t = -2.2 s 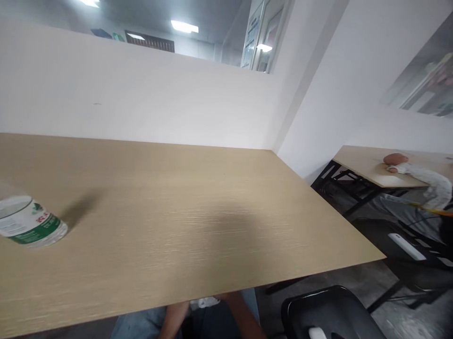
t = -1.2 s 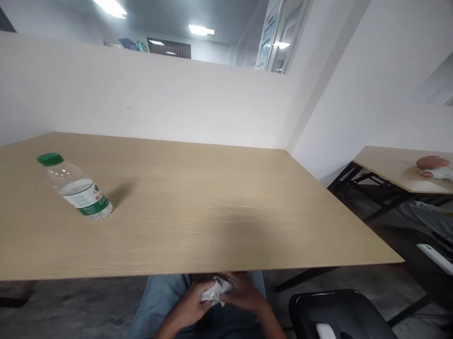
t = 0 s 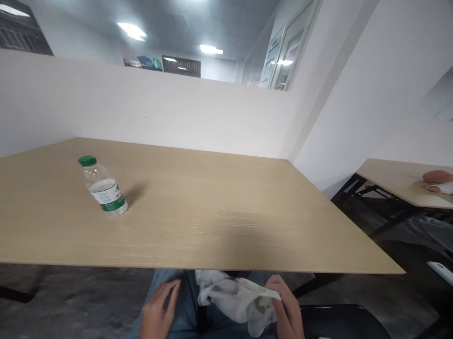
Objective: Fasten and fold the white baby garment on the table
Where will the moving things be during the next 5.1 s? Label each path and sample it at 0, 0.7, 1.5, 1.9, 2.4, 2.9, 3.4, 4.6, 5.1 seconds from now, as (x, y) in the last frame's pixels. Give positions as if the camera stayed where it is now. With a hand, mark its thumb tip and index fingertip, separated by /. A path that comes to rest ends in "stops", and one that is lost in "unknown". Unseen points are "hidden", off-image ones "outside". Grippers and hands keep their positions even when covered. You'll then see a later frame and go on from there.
white patterned baby shirt: (237, 299) (260, 315) (204, 280) (205, 257) (212, 209) (216, 202) (212, 204) stops
left hand: (180, 290)/(182, 282) (222, 293)/(223, 297) (151, 244)/(145, 238) (141, 216)/(141, 209) (184, 187)/(179, 191) (205, 193)/(204, 196) (211, 211)/(212, 214) (192, 186)/(186, 180) (189, 188)/(182, 189)
right hand: (272, 292)/(262, 296) (297, 296)/(285, 305) (283, 261)/(290, 265) (273, 214)/(271, 225) (248, 190)/(250, 193) (247, 184)/(246, 184) (219, 188)/(219, 189) (252, 191)/(254, 193) (254, 189)/(255, 193)

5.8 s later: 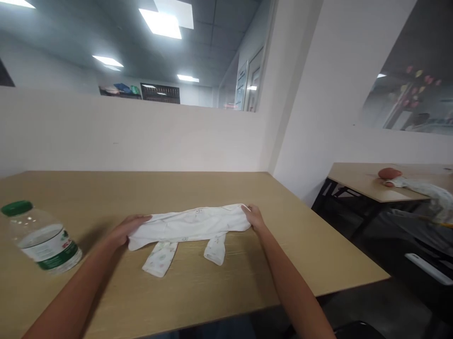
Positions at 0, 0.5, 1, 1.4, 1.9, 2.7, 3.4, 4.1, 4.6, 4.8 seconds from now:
white patterned baby shirt: (190, 228) (191, 231) (200, 229) (209, 232) (206, 236) (208, 237) (199, 238) (196, 247) stops
left hand: (156, 218)/(153, 221) (155, 211)/(161, 212) (180, 200)/(180, 200) (205, 217)/(206, 214) (190, 241)/(199, 235) (192, 235)/(196, 237) (196, 242)/(200, 233) (196, 224)/(197, 226) (195, 222)/(197, 221) (196, 221)/(194, 222)
right hand: (242, 205)/(243, 209) (240, 214)/(237, 212) (241, 207)/(239, 210) (237, 212)/(231, 204) (234, 210)/(232, 214) (238, 210)/(241, 217) (213, 199)/(212, 200) (214, 209)/(210, 208) (218, 217)/(218, 219) (215, 211)/(214, 212)

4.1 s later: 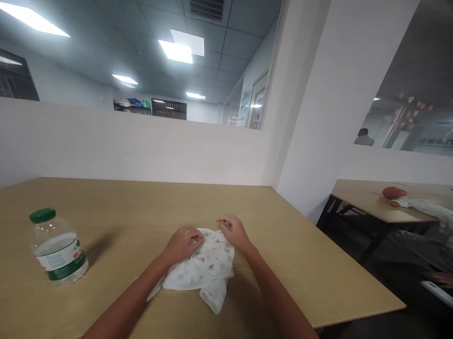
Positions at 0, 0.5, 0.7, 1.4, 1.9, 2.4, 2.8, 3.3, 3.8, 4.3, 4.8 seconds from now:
white patterned baby shirt: (202, 263) (201, 264) (202, 263) (203, 267) (199, 270) stops
right hand: (221, 223)/(217, 222) (224, 231)/(223, 234) (221, 225)/(220, 226) (218, 224)/(221, 229) (208, 236)/(205, 239) (203, 236)/(204, 235) (202, 235)/(203, 235) (203, 238)/(204, 238) (207, 237)/(206, 239) (208, 233)/(206, 236) (208, 233)/(208, 233)

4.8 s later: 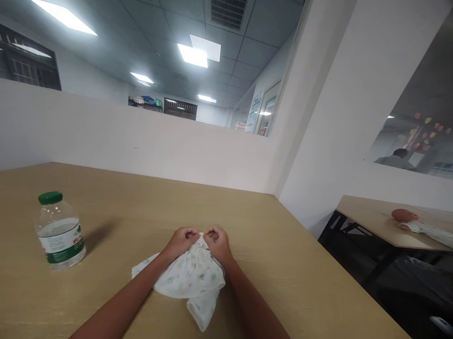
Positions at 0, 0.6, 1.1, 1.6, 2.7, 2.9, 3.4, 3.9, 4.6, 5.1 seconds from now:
left hand: (202, 234)/(198, 238) (200, 234)/(198, 241) (196, 236)/(200, 233) (195, 235)/(196, 232) (198, 250)/(206, 238) (199, 249)/(205, 245) (205, 244)/(204, 246) (202, 247)/(201, 247) (203, 238)/(198, 244) (203, 235)/(198, 243)
right hand: (205, 235)/(206, 235) (209, 234)/(210, 234) (209, 278)/(209, 278) (207, 241)/(208, 241) (205, 246)/(207, 246) (208, 242)/(211, 244) (217, 239)/(216, 240) (212, 244)/(211, 240) (206, 239)/(203, 241) (202, 241)/(204, 239)

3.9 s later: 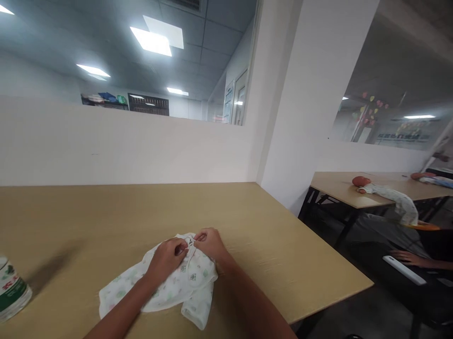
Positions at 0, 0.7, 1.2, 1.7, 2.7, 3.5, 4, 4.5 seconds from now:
left hand: (185, 249)/(185, 250) (184, 240)/(181, 247) (183, 238)/(180, 246) (182, 239)/(178, 250) (185, 245)/(183, 249) (185, 243)/(182, 248) (184, 240)/(182, 247) (183, 239)/(181, 246)
right hand: (196, 243)/(194, 240) (188, 241)/(185, 244) (184, 244)/(186, 241) (185, 243)/(185, 243) (187, 246)/(186, 245) (187, 244)/(186, 244) (188, 243)/(187, 242) (183, 242)/(188, 244)

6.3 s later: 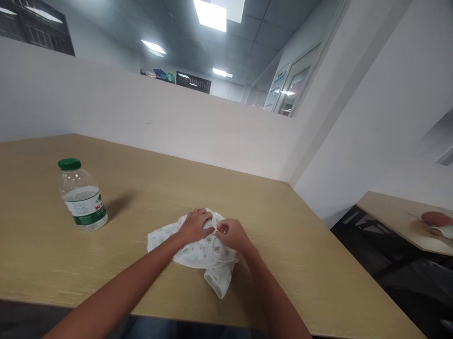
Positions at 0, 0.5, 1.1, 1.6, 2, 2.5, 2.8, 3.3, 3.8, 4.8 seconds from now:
left hand: (212, 226)/(212, 220) (219, 235)/(216, 233) (217, 231)/(211, 231) (216, 228)/(212, 230) (219, 227)/(213, 231) stops
right hand: (220, 232)/(220, 234) (230, 225)/(227, 224) (224, 226)/(218, 225) (218, 230)/(217, 227) (221, 228)/(219, 227) (217, 230)/(218, 227) (217, 228)/(217, 227) (219, 228)/(218, 227) stops

